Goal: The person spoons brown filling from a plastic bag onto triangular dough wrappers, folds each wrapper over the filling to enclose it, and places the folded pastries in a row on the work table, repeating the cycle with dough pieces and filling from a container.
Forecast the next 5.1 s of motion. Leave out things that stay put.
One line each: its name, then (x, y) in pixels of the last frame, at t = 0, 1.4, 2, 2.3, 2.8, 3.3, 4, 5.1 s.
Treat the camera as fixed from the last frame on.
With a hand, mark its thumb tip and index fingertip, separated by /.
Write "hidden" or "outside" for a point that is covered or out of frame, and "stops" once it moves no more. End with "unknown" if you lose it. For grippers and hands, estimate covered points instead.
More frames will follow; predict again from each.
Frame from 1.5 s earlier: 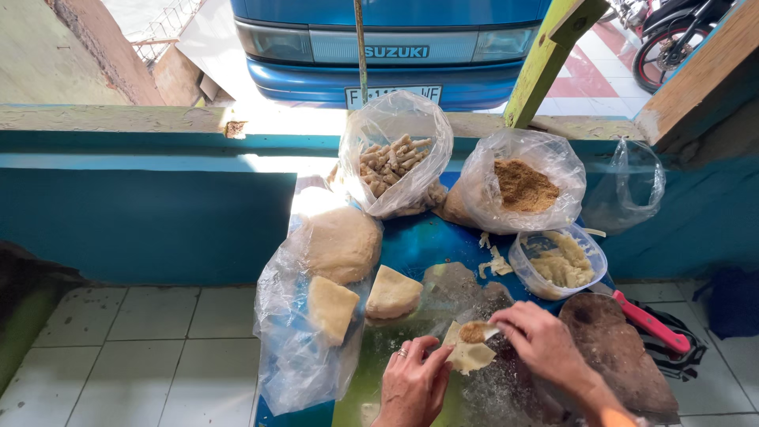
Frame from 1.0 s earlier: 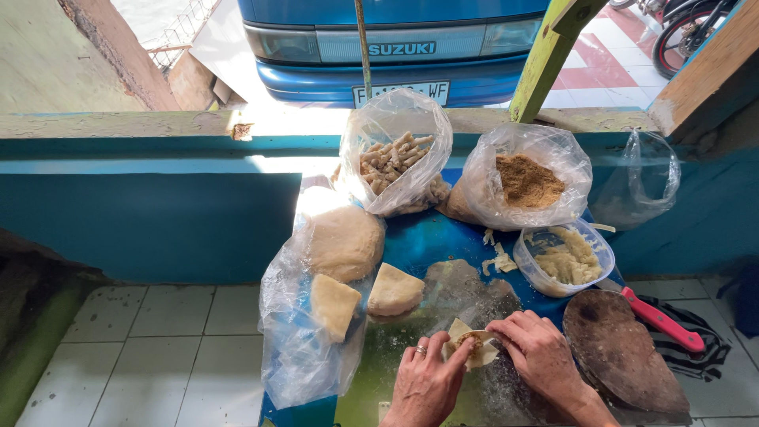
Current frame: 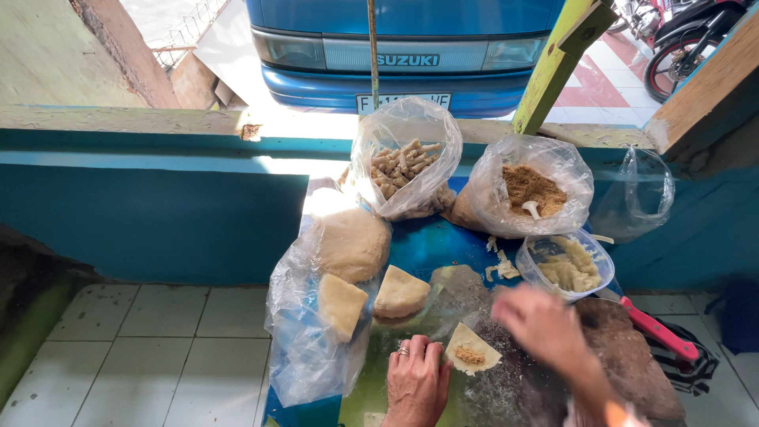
dough wrapper with brown filling: (471, 352) (466, 338) (462, 337) (464, 335) (465, 332) (463, 332) hidden hidden
left hand: (449, 365)/(440, 354) (451, 369)/(458, 360) (456, 344)/(454, 343) (456, 348)/(456, 345) (458, 346)/(456, 348) (456, 347)/(460, 343) (451, 342)/(455, 336) (437, 335)/(434, 339)
right hand: (497, 311)/(501, 305) (475, 373)/(473, 351) (471, 348)/(471, 341) (469, 356)/(468, 347) (471, 353)/(473, 345) (472, 346)/(474, 333) (479, 345)/(470, 328) (423, 217)/(420, 212)

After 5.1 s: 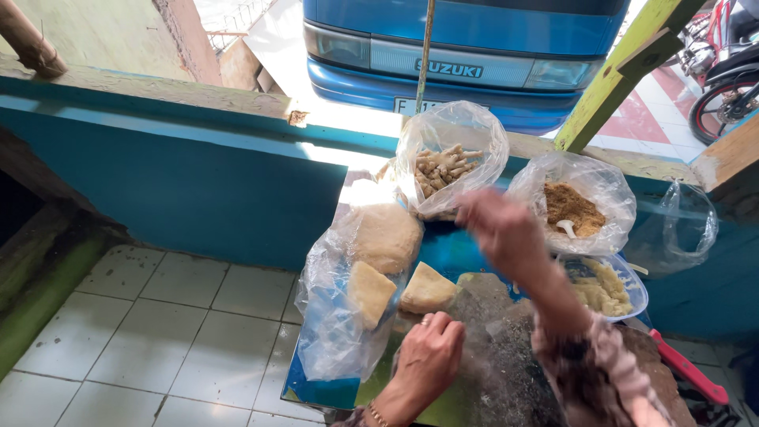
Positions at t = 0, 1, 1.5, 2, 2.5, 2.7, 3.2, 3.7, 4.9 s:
thin stack of triangular wrappers: hidden (454, 296) (467, 344) (469, 349) (466, 349) (466, 352) stops
thin triangular dough wrapper: hidden hidden (495, 330) (503, 329) (487, 293) stops
left hand: (460, 337)/(456, 339) (457, 311)/(467, 303) (463, 342)/(471, 335) (461, 346)/(468, 343) (462, 350)/(466, 347) (469, 351)/(468, 352) stops
right hand: (464, 217)/(462, 212) (476, 304)/(476, 297) (501, 334)/(492, 329) (519, 323)/(513, 320) (499, 334)/(489, 306) (482, 354)/(487, 334) (508, 331)/(509, 319) (505, 318)/(509, 315) (505, 354)/(495, 338)

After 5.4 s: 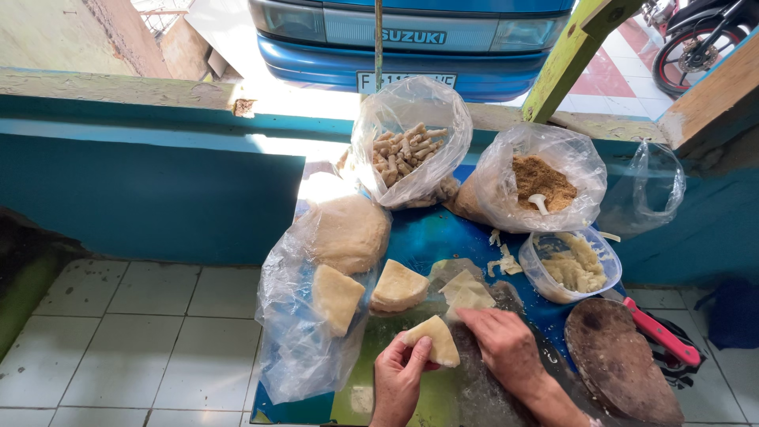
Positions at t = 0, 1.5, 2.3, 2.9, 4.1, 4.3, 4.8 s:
thin stack of triangular wrappers: (436, 340) (440, 338) (439, 343) (435, 346) (445, 357) (444, 354) (430, 347)
thin triangular dough wrapper: hidden hidden (447, 347) (472, 317) (473, 327) stops
thin triangular dough wrapper: hidden hidden hidden hidden (462, 350) (480, 345) (475, 345)
left hand: (426, 340)/(434, 334) (443, 350)/(444, 345) (446, 352)/(443, 349) (423, 340)/(432, 336) (439, 355)/(444, 353) (433, 354)/(437, 350) (418, 345)/(424, 340)
right hand: (478, 326)/(464, 304) (455, 343)/(450, 335) (454, 362)/(454, 351) (486, 333)/(485, 319) (478, 347)/(465, 346) (502, 341)/(493, 333) (491, 377)/(476, 356)

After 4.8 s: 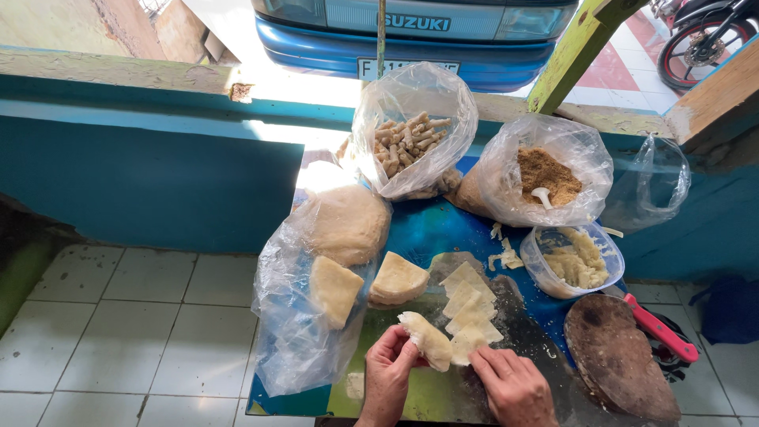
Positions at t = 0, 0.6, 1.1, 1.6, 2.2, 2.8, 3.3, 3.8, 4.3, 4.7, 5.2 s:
thin stack of triangular wrappers: (428, 340) (437, 346) (441, 353) (443, 359) (428, 345) (466, 374) (418, 362) (469, 397) (483, 406) (482, 405) (490, 402)
thin triangular dough wrapper: hidden hidden (447, 354) (455, 347) (474, 360) (478, 365) stops
left hand: (416, 338)/(422, 333) (428, 344)/(432, 339) (440, 352)/(437, 354) (442, 352)/(442, 353) (411, 336)/(419, 338) (457, 375)/(463, 371) (407, 359)/(416, 349) (455, 393)/(463, 385) (479, 410)/(473, 407) (474, 393)/(469, 380) (468, 388)/(469, 380)
right hand: (489, 371)/(474, 350) (496, 363)/(502, 352) (451, 364)/(450, 347) (473, 349)/(464, 341) (489, 380)/(484, 364) (471, 390)/(480, 369) (506, 373)/(508, 361) (503, 402)/(486, 387) (497, 405)/(497, 395) (494, 397)/(499, 383) (565, 303)/(575, 266)

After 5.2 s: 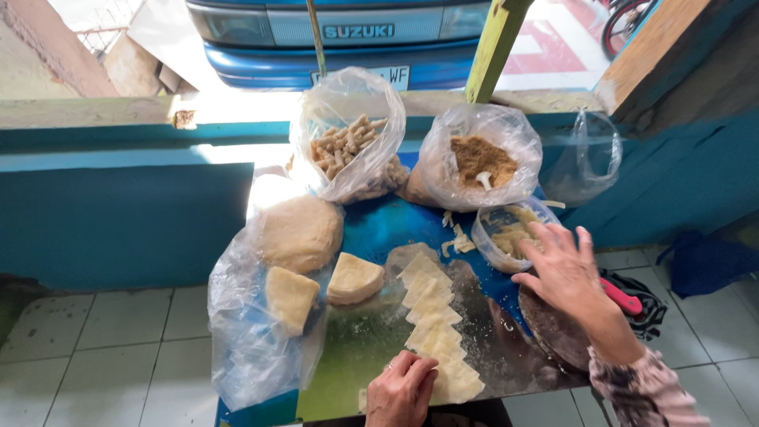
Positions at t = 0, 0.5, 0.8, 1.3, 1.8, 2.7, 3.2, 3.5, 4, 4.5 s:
left hand: (434, 373)/(434, 365) (434, 374)/(433, 369) (466, 312)/(459, 308) (484, 221)/(474, 218) (470, 216)/(463, 221) (489, 286)/(487, 238) (480, 238)/(485, 236) (480, 238)/(488, 236) (437, 406)/(437, 385) (433, 397)/(432, 381)
right hand: (516, 277)/(521, 241) (499, 269)/(502, 255) (503, 277)/(493, 261) (502, 274)/(498, 261) (526, 263)/(514, 255) (513, 267)/(510, 246) (519, 272)/(511, 256) (526, 273)/(512, 259) (482, 359)/(445, 337) (473, 346)/(431, 340)

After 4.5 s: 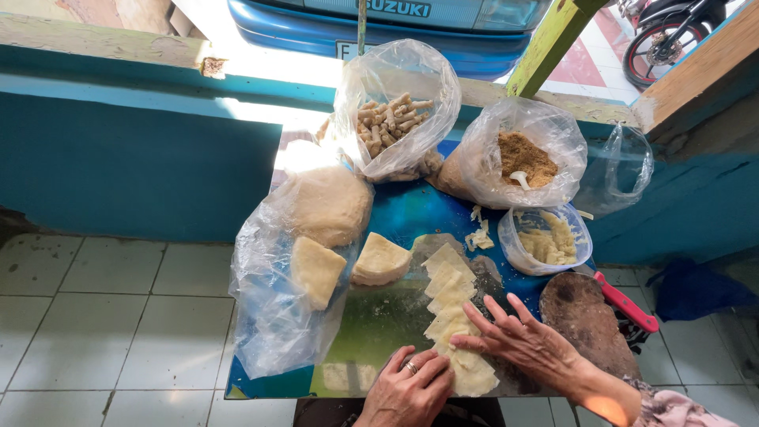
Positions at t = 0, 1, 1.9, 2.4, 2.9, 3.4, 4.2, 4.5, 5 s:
left hand: (447, 389)/(449, 373) (436, 328)/(442, 298) (424, 308)/(436, 284) (426, 296)/(432, 282) (432, 287)/(433, 271) (426, 291)/(436, 264) (441, 393)/(447, 383) stops
right hand: (491, 344)/(452, 333) (476, 283)/(438, 268) (501, 256)/(496, 227) (538, 265)/(540, 257) (488, 262)/(464, 239) (481, 249)/(463, 223) (487, 403)/(477, 369) (485, 368)/(451, 342) (482, 303)/(445, 281)

